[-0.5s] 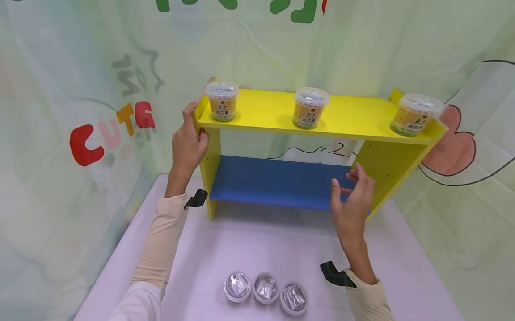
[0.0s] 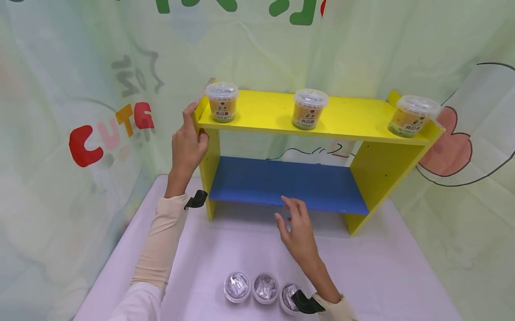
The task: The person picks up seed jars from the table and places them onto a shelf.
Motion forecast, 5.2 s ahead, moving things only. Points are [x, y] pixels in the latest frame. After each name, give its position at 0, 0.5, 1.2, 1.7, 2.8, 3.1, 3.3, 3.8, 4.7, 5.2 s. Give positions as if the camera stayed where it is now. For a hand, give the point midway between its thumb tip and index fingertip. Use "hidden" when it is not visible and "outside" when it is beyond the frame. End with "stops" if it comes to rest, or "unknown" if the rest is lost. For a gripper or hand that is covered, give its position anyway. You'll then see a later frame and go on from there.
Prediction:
clear seed jar with pink label: [237, 287] [237, 287] [237, 287] [235, 287] [234, 286] [232, 283] [231, 274] [235, 250] [248, 217] [246, 209]
right hand: [291, 207] [253, 256] [245, 282] [246, 288] [243, 287] [243, 281] [241, 273] [244, 248] [258, 216] [257, 206]

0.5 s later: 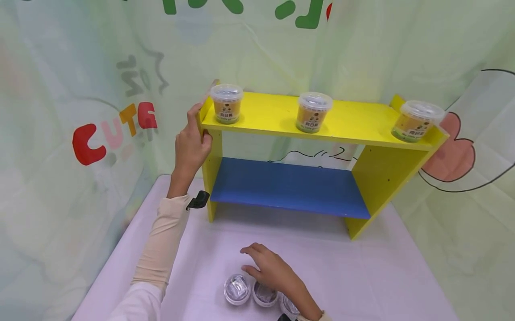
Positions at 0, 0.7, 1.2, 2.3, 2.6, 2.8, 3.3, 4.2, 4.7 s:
clear seed jar with pink label: [237, 289] [237, 289] [236, 288] [235, 288] [233, 284] [232, 276] [237, 251] [250, 219] [249, 211]
right hand: [254, 258] [246, 284] [247, 290] [244, 289] [243, 283] [241, 275] [246, 250] [260, 217] [259, 208]

